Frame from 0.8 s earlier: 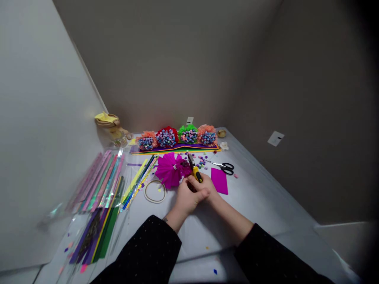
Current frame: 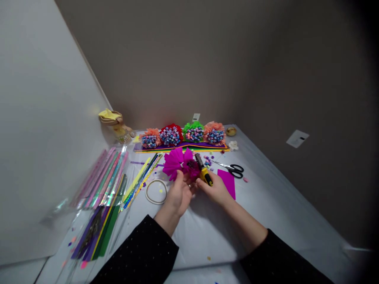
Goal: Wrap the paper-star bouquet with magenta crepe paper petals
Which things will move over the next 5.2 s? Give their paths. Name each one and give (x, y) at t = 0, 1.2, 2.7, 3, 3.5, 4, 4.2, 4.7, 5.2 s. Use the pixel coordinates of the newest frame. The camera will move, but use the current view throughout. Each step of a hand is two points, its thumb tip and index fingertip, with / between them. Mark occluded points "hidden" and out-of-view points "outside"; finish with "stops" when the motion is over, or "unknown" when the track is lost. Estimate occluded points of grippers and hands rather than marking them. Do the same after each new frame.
magenta crepe paper bouquet: (180, 164) (147, 167) (163, 175) (161, 175) (161, 171) (162, 171) (164, 171) (170, 169) (171, 170)
yellow and black pliers: (205, 174) (193, 200) (200, 203) stops
left hand: (182, 170)/(194, 171) (160, 163)/(159, 165) (184, 173)/(180, 169) (182, 173)/(177, 168) (176, 169)/(177, 169) (178, 169)/(180, 169) (180, 169)/(181, 169) (182, 170)/(183, 172) (184, 173)/(185, 173)
right hand: (196, 180)/(199, 180) (191, 202)/(190, 199) (205, 177)/(208, 183) (201, 176)/(202, 178) (200, 177)/(201, 182) (203, 174)/(200, 171) (203, 175)/(202, 176) (203, 178)/(202, 182) (207, 180)/(203, 185)

